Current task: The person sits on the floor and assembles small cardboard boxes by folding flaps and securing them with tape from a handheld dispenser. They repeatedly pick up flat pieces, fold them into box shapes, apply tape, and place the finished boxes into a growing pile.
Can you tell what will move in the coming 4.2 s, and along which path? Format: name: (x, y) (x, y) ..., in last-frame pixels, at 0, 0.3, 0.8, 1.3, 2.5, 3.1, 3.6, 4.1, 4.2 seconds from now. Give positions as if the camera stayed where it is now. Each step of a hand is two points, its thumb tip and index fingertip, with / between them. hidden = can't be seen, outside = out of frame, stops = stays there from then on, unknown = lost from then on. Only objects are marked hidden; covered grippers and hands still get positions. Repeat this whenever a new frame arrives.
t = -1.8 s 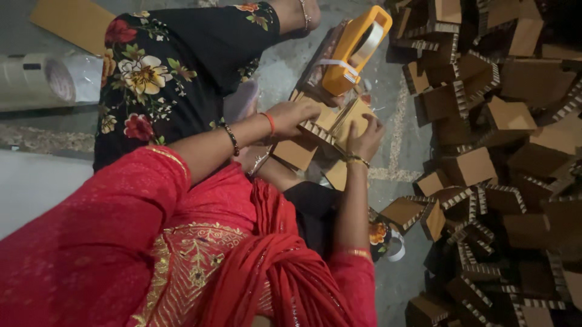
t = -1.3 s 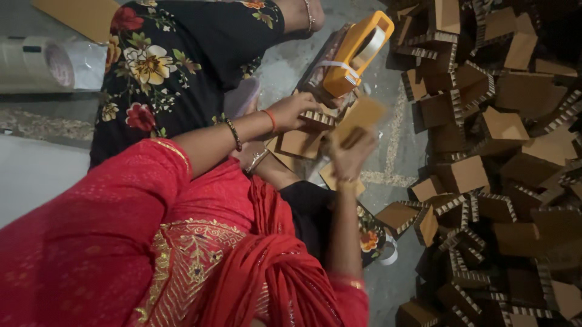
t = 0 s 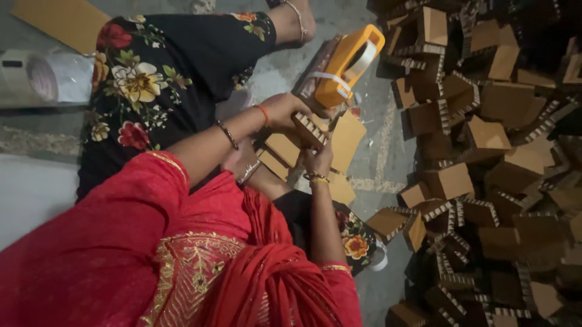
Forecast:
left hand: (299, 133)/(308, 118) (296, 125)/(313, 117) (298, 122)/(313, 113) (300, 123)/(317, 117) (301, 124)/(310, 112) (297, 122)/(310, 112) (294, 125)/(311, 117) (311, 133)/(327, 130) (313, 134)/(331, 126)
right hand: (311, 152)/(324, 136) (352, 89)/(349, 89) (309, 135)/(308, 144) (326, 112)/(327, 116) (328, 123)/(330, 118) (315, 136)/(314, 153) (329, 110)/(326, 108) (325, 143)/(332, 134) (317, 143)/(328, 132)

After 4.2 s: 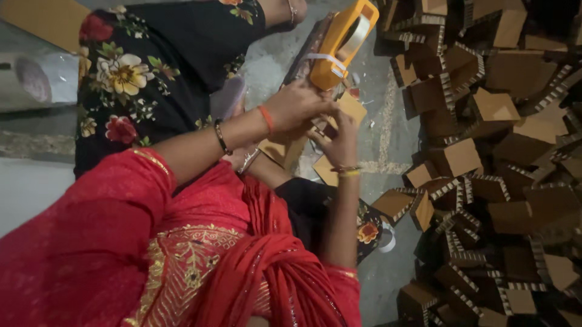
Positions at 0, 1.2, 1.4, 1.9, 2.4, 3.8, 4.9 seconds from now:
honeycomb cardboard corner piece: (305, 129) (318, 119) (315, 121) (327, 134) (383, 53) hidden hidden
honeycomb cardboard corner piece: hidden hidden hidden hidden hidden (447, 202) (304, 132)
left hand: (314, 118)/(332, 109) (302, 117)/(312, 101) (302, 119)/(311, 104) (310, 132)/(323, 120) (302, 120)/(300, 118) (318, 151)/(312, 147) (281, 112)/(280, 107)
right hand: (319, 128)/(330, 116) (317, 126)/(328, 120) (331, 104)/(329, 100) (344, 133)/(337, 125) (416, 119)/(413, 104) (489, 213)/(473, 216) (301, 166)/(297, 148)

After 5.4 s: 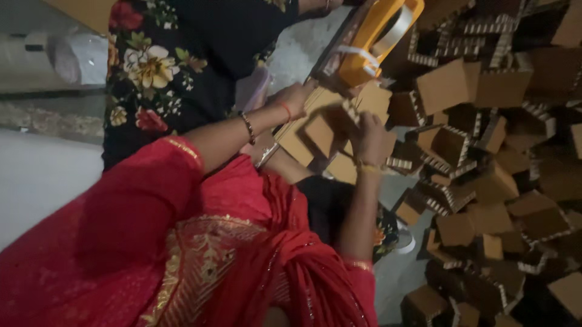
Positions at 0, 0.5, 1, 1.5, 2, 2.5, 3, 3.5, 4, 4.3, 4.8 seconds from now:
honeycomb cardboard corner piece: (335, 125) (319, 133) (320, 137) (326, 127) (312, 122) (329, 113) (329, 115) (329, 120) (330, 127) (344, 90) (322, 116)
flat cardboard sheet: hidden (377, 112) (377, 112) (374, 115) (341, 124) (320, 124) (319, 123) (318, 128) hidden hidden hidden
left hand: (309, 108)/(317, 85) (352, 95)/(360, 86) (328, 133)/(334, 120) (317, 111)/(335, 105) (320, 107)/(331, 100) (322, 114)/(333, 97) (325, 95)/(340, 95) (327, 98)/(341, 99) (328, 117)/(338, 116) (328, 93)/(319, 77) (317, 109)/(329, 92)
right hand: (349, 130)/(354, 119) (339, 138)/(342, 120) (337, 133)/(349, 110) (348, 127)/(378, 119) (318, 136)/(352, 128) (317, 120)/(340, 114) (379, 76)/(370, 82) (345, 111)/(355, 105) (351, 114)/(348, 111) (340, 117)/(360, 105) (342, 113)/(348, 98)

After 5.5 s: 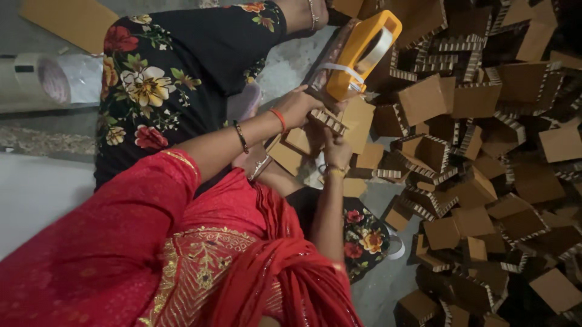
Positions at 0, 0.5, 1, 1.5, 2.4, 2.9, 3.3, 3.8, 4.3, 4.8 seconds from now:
honeycomb cardboard corner piece: (316, 129) (317, 135) (322, 135) (318, 124) (326, 130) (330, 136) hidden hidden hidden hidden
honeycomb cardboard corner piece: (425, 100) (425, 100) (425, 100) (425, 100) (425, 100) (425, 100) (425, 100) (421, 106) (418, 137) (408, 132)
left hand: (306, 116)/(323, 109) (310, 115)/(328, 116) (323, 121)/(345, 110) (319, 119)/(322, 112) (320, 116)/(328, 110) (318, 129)/(326, 113) (303, 127)/(305, 110) (294, 140)/(305, 100) (294, 139)/(302, 106) (291, 139)/(302, 113)
right hand: (325, 131)/(328, 141) (340, 107)/(340, 109) (327, 134)/(340, 123) (357, 72)/(353, 78) (342, 105)/(343, 108) (359, 146)/(355, 135) (421, 132)/(437, 116) (417, 113)/(437, 114) (420, 145)/(438, 151) (403, 123)/(420, 126)

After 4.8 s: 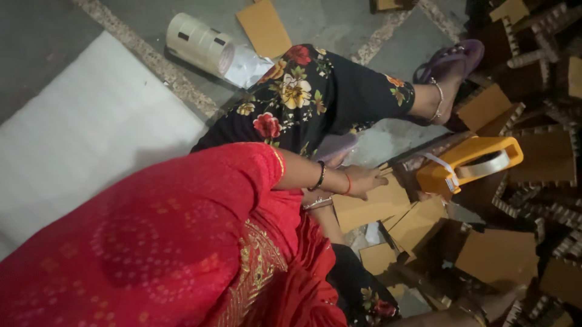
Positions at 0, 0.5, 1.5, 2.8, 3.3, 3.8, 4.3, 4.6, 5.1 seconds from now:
honeycomb cardboard corner piece: hidden hidden (405, 217) (382, 218) (385, 219) (378, 210) (389, 215) (395, 208) (397, 210)
flat cardboard sheet: hidden hidden hidden (448, 227) (436, 215) (408, 235) (378, 216) (384, 211) (386, 213)
honeycomb cardboard corner piece: (496, 257) (523, 240) hidden hidden hidden hidden hidden hidden hidden
left hand: (365, 201)/(386, 184) (377, 198)/(389, 181) (421, 199)/(435, 200) (407, 217)/(411, 205) (389, 200)/(404, 206) (388, 204)/(410, 206) (400, 212)/(411, 205) (406, 198)/(417, 198) (412, 196)/(419, 198)
right hand: (481, 245)/(498, 258) (427, 236)/(441, 242) (399, 234)/(416, 238) (397, 228)/(408, 222) (409, 221)/(439, 229) (410, 244)/(417, 247) (392, 218)/(410, 211) (469, 187)/(460, 188) (402, 213)/(404, 224)

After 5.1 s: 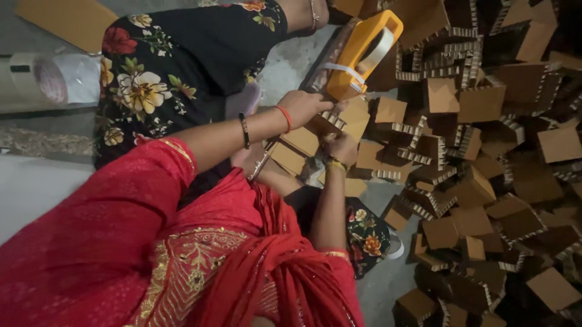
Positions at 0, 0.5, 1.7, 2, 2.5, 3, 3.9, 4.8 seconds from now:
honeycomb cardboard corner piece: (316, 130) (310, 133) (311, 127) (313, 128) (311, 126) (310, 128) (321, 124) (327, 142)
left hand: (318, 110)/(326, 109) (316, 119)/(324, 119) (307, 120)/(320, 108) (307, 117)/(324, 106) (312, 124)/(322, 110) (316, 124)/(331, 114) (326, 114)/(326, 107) (320, 135)/(326, 127)
right hand: (324, 129)/(331, 138) (333, 118)/(329, 116) (371, 66)/(367, 72) (326, 127)/(322, 139) (341, 96)/(336, 99) (335, 123)/(337, 115) (326, 124)/(326, 131) (348, 138)/(340, 132)

